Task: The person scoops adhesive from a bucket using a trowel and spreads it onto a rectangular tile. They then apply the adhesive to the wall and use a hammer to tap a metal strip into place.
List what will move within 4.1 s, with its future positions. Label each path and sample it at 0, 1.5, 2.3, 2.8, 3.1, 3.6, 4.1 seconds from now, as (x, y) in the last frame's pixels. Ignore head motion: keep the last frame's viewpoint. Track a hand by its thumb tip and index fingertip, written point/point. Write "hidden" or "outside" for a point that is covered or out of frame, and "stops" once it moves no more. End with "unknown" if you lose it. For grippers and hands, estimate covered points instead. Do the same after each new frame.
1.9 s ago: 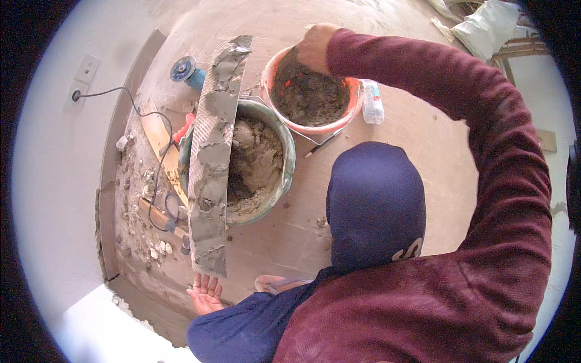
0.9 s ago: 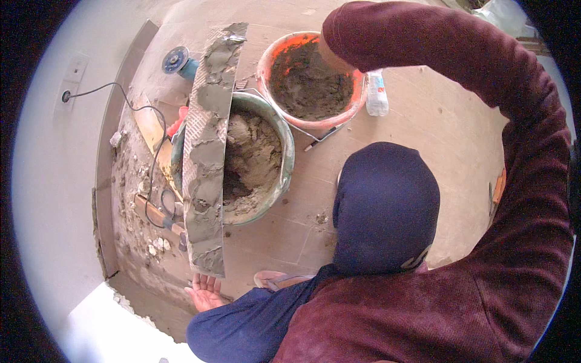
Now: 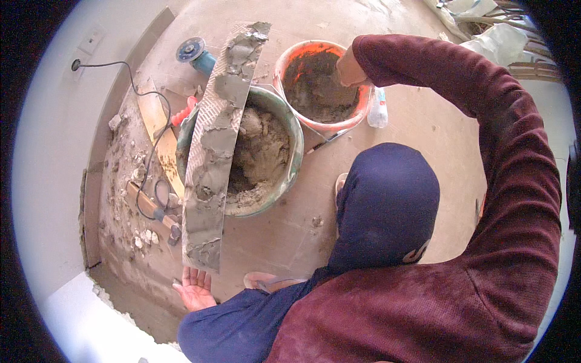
long rectangular tile: (216, 141) (210, 151) (205, 153) (214, 139) (215, 136) (216, 136) (221, 137)
metal trowel: (330, 89) (331, 81) (274, 116) (351, 78) (324, 74) (332, 72) (328, 76)
left hand: (172, 285)/(186, 267) (171, 263)/(175, 249) (176, 259)/(181, 247) (173, 256)/(178, 243) (176, 258)/(178, 248) (176, 255)/(179, 242) (178, 253)/(181, 239)
right hand: (354, 82)/(354, 77) (381, 133)/(374, 115) (332, 142)/(322, 123) (391, 97)/(382, 87) (343, 100)/(349, 98) (350, 75)/(350, 73) (360, 88)/(359, 85)

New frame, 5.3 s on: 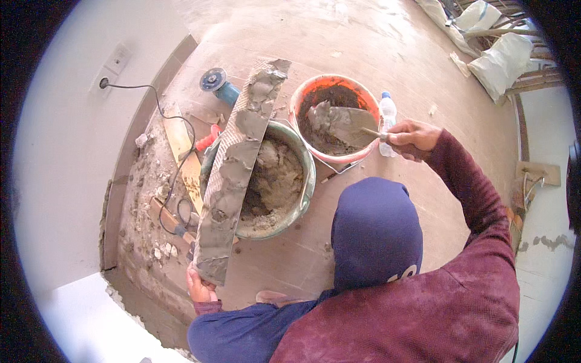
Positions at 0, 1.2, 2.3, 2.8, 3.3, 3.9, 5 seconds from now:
metal trowel: (350, 125) (323, 89) (292, 95) (321, 78) (288, 101) (344, 106) (342, 137)
right hand: (392, 138)/(397, 149) (357, 121)/(350, 99) (328, 133)/(321, 108) (346, 128)/(346, 107) (334, 137)/(323, 114) (372, 118)/(370, 114) (369, 129)/(375, 130)

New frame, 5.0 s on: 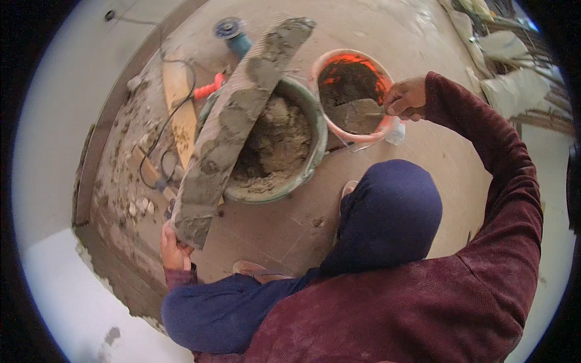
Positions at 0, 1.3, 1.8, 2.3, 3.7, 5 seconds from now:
long rectangular tile: (231, 125) (223, 127) (223, 124) (233, 129) (235, 131) (141, 262)
metal trowel: (360, 115) (311, 68) (378, 83) (377, 106) (358, 103) hidden
left hand: (167, 226)/(173, 217) (162, 231)/(168, 221) (173, 225)/(181, 218) (180, 218)/(186, 210) (180, 231)/(186, 223) (199, 316)/(198, 306)
right hand: (394, 115)/(398, 118) (354, 110)/(346, 87) (432, 133)/(426, 110) (404, 92)/(409, 90) (320, 10)/(311, 14) (69, 169)/(76, 165)

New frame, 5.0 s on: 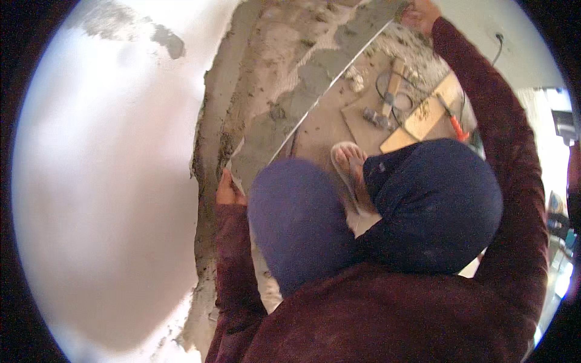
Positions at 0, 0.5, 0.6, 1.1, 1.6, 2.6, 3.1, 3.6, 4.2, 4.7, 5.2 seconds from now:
long rectangular tile: (309, 83) (293, 96) (293, 93) (289, 85) (289, 73) (286, 76) (272, 81) (262, 71) (250, 67) (245, 64) (245, 64)
left hand: (225, 172)/(234, 166) (243, 183)/(247, 177) (247, 182)/(251, 177) (254, 167)/(259, 170) (254, 160)/(258, 167) (249, 157)/(254, 161) (246, 167)/(250, 170) (232, 156)/(239, 158) (232, 154)/(237, 151) (228, 149)/(237, 144) (230, 149)/(236, 143)
right hand: outside/(403, 2) (335, 4)/(334, 7) (330, 5)/(330, 8) outside/(315, 2) (317, 5)/(314, 5) (312, 13)/(308, 7) (297, 20)/(295, 16) (285, 16)/(284, 8) (267, 1)/outside (260, 2)/outside (259, 3)/outside

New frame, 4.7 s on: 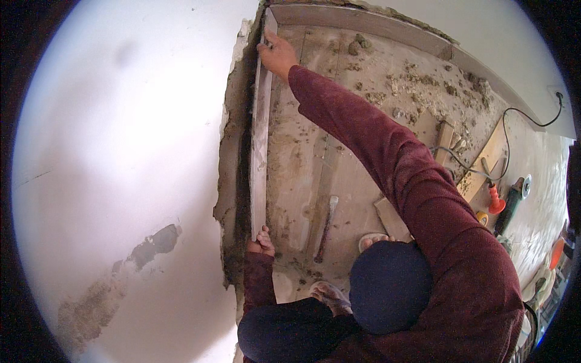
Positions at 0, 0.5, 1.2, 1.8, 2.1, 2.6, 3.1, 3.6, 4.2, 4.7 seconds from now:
wooden-handled hammer: (443, 145) (443, 145) (443, 145) (443, 145) (443, 145) (430, 170) (497, 222) (360, 138) (336, 139) (343, 131)
left hand: (255, 230)/(264, 226) (257, 230)/(263, 225) (249, 226)/(255, 217) (288, 215)/(286, 195) (288, 218)/(287, 197) (305, 172)/(303, 165) (255, 175)/(269, 157) (247, 177)/(258, 148) (244, 180)/(256, 148) (241, 181)/(255, 147)
right hand: (262, 46)/(270, 31) (261, 45)/(271, 28) (261, 42)/(270, 26) (279, 70)/(275, 62) (389, 187)/(392, 182) (414, 213)/(414, 197) (509, 254)/(511, 242) (397, 163)/(393, 158) (369, 155)/(367, 153) (371, 154)/(362, 143)

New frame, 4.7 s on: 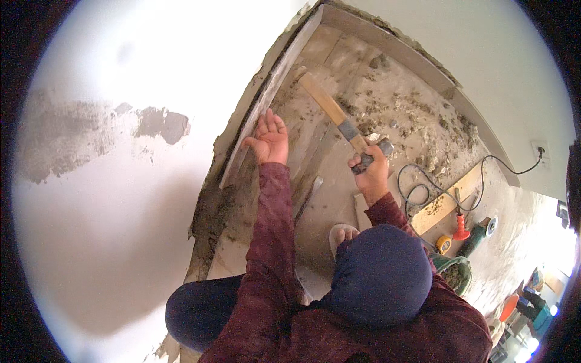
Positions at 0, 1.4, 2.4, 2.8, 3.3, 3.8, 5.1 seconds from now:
wooden-handled hammer: (344, 123) (325, 119) (314, 207) (309, 201) (301, 215) (287, 210) (329, 162)
left hand: (236, 139)/(258, 116) (239, 124)/(263, 103) (249, 132)/(250, 124) (255, 134)/(248, 127) (257, 140)/(248, 130) (255, 138)/(246, 127) (246, 143)/(246, 132)
right hand: (364, 147)/(358, 138) (359, 138)/(354, 131) (343, 213)/(334, 209) (326, 211)/(317, 204) (315, 216)/(312, 211) (315, 211)/(312, 207) (360, 179)/(358, 178)

